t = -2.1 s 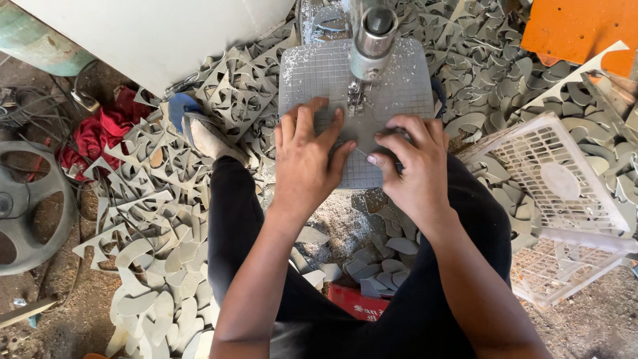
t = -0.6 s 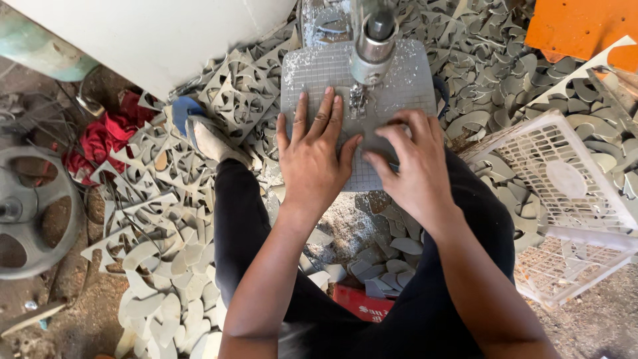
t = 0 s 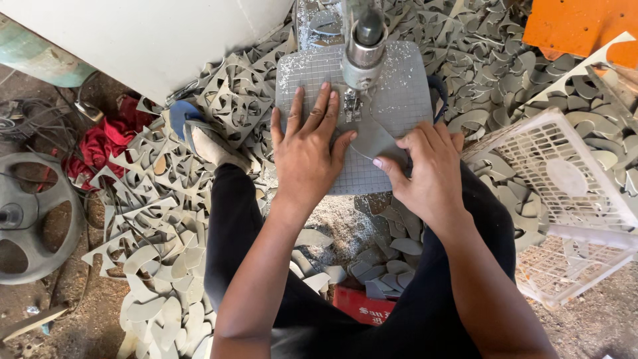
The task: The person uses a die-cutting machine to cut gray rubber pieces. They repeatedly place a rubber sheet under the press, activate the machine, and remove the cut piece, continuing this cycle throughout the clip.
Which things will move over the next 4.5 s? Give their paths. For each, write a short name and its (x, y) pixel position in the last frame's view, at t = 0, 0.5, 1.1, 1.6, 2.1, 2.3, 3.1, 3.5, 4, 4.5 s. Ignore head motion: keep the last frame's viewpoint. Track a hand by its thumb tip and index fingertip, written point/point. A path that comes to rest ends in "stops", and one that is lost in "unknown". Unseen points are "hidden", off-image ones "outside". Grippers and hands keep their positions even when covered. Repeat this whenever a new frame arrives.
curved gray rubber piece: (364, 133) (364, 133) (362, 133) (359, 131) (357, 131) (356, 129) (353, 126) (351, 120) (354, 113) (354, 108)
left hand: (354, 134)/(334, 93) (350, 132)/(340, 87) (358, 150)/(335, 105) (353, 146)/(338, 100) (346, 135)/(328, 95) (344, 131)/(326, 101) (358, 158)/(331, 111) (347, 153)/(331, 103) (334, 142)/(327, 102) (330, 126)/(321, 99)
right hand: (378, 163)/(402, 149) (368, 165)/(393, 156) (368, 178)/(386, 155) (358, 181)/(388, 107) (344, 183)/(385, 104) (342, 179)/(387, 104) (363, 176)/(388, 102) (366, 171)/(389, 107) (372, 171)/(386, 116) (372, 175)/(381, 125)

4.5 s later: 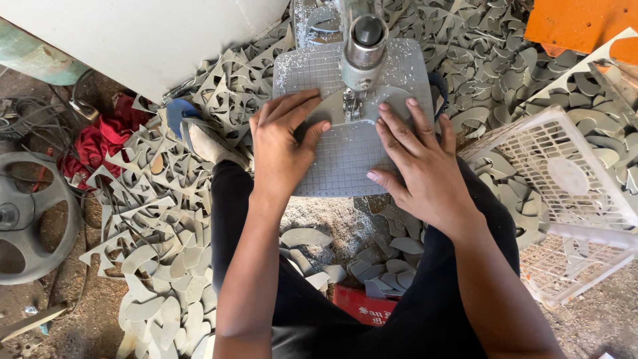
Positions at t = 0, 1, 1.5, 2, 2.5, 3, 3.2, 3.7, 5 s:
curved gray rubber piece: (353, 108) (338, 91) (320, 71) (338, 194) (611, 211) hidden hidden hidden hidden
curved gray rubber piece with brown spot: hidden hidden hidden hidden hidden hidden (344, 265) (353, 164) (364, 162)
left hand: (329, 126)/(320, 98) (331, 101)/(318, 75) (306, 89)/(293, 90) (290, 201)/(276, 197) (364, 251)/(354, 235) (332, 226)/(332, 225) (369, 246)/(369, 235) (339, 154)/(308, 128) (345, 166)/(339, 172)
right hand: (371, 175)/(381, 124) (363, 174)/(376, 125) (453, 128)/(479, 93) (398, 212)/(394, 173) (597, 202)/(617, 193) (386, 164)/(394, 139) (401, 171)/(403, 149) (384, 196)/(400, 150) (377, 188)/(386, 141)

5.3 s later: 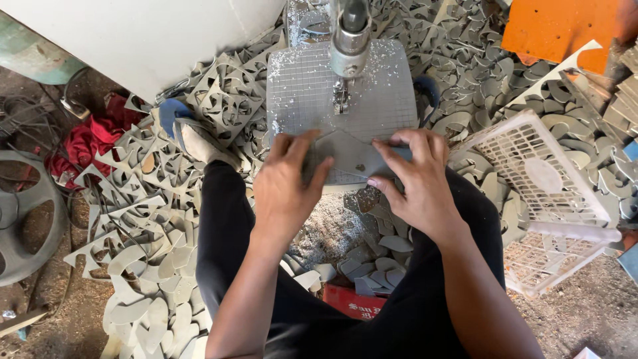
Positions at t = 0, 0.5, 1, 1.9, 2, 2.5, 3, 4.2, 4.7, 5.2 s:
curved gray rubber piece with brown spot: (351, 156) (353, 145) (354, 136) (355, 134) (355, 133) (352, 135) (353, 133) (350, 132) (353, 130) (353, 128)
left hand: (327, 163)/(315, 136) (349, 165)/(323, 126) (349, 156)/(323, 119) (346, 152)/(327, 116) (347, 151)/(328, 116) (342, 149)/(330, 111) (341, 147)/(329, 106) (353, 141)/(319, 102) (349, 140)/(321, 94) (349, 136)/(325, 87)
right hand: (371, 182)/(378, 147) (380, 169)/(384, 138) (380, 157)/(382, 128) (380, 156)/(383, 126) (379, 155)/(384, 126) (372, 155)/(386, 129) (369, 155)/(387, 130) (377, 160)/(395, 143) (372, 158)/(391, 144) (365, 153)/(390, 144)

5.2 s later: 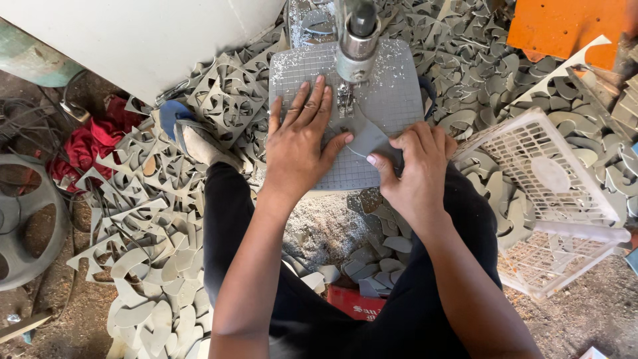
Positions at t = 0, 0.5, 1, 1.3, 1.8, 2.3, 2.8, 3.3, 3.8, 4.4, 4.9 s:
curved gray rubber piece with brown spot: (357, 130) (354, 127) (352, 128) (352, 125) (352, 128) (352, 128) (351, 129) (350, 130) (348, 127) (344, 124) (344, 119)
left hand: (353, 138)/(328, 88) (352, 139)/(318, 100) (358, 150)/(322, 110) (356, 149)/(323, 106) (346, 146)/(323, 99) (340, 138)/(324, 93) (337, 129)/(328, 87) (340, 132)/(328, 108) (360, 161)/(327, 111) (349, 161)/(327, 108) (337, 152)/(323, 108)
right hand: (369, 156)/(395, 146) (367, 152)/(392, 146) (379, 164)/(398, 153) (374, 163)/(394, 153) (365, 163)/(388, 157) (360, 161)/(381, 157) (350, 156)/(369, 157) (349, 157)/(366, 154) (377, 138)/(369, 102) (380, 138)/(370, 103) (379, 138)/(371, 107)

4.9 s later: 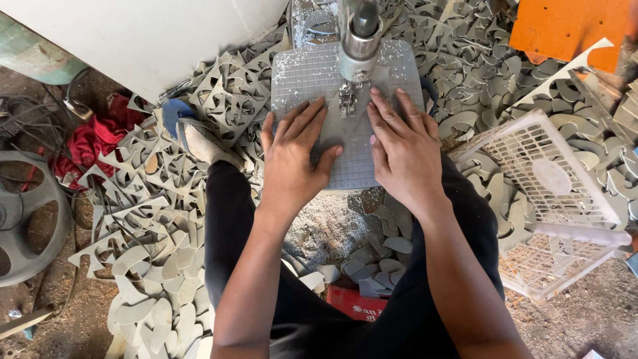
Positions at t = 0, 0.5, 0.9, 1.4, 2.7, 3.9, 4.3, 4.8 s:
curved gray rubber piece with brown spot: (346, 120) (347, 113) (347, 109) (348, 104) (338, 89) (337, 177) (586, 209) hidden
left hand: (339, 152)/(325, 108) (329, 144)/(322, 108) (322, 136)/(317, 107) (317, 126)/(314, 101) (313, 95)/(315, 74) (322, 193)/(324, 189) (335, 190)/(338, 183) (338, 248)/(338, 234)
right hand: (380, 139)/(373, 107) (378, 140)/(372, 112) (377, 144)/(372, 116) (376, 145)/(373, 118) (369, 134)/(376, 100) (362, 206)/(364, 207) (596, 238)/(616, 236) (395, 125)/(406, 95)

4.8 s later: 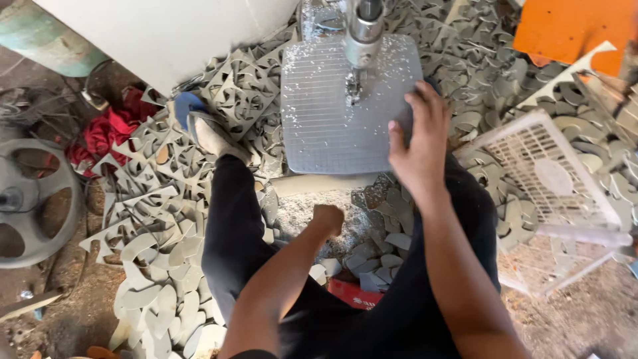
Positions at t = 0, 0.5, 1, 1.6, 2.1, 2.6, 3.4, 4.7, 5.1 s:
curved gray rubber piece: hidden hidden (340, 231) (339, 182) (356, 148) (429, 128) (366, 137) (366, 130) (366, 130)
left hand: (340, 241)/(341, 228) (323, 222)/(311, 194) (361, 226)/(349, 229) (333, 200)/(341, 180) (332, 168)/(330, 138) (346, 151)/(348, 129) (332, 154)/(329, 137) (355, 145)/(336, 118) (354, 146)/(337, 121)
right hand: (399, 117)/(410, 87) (402, 127)/(410, 107) (397, 123)/(406, 101) (378, 176)/(377, 170) (387, 163)/(388, 140) (447, 152)/(443, 149) (392, 162)/(401, 144) (394, 150)/(398, 132) (394, 150)/(399, 132)

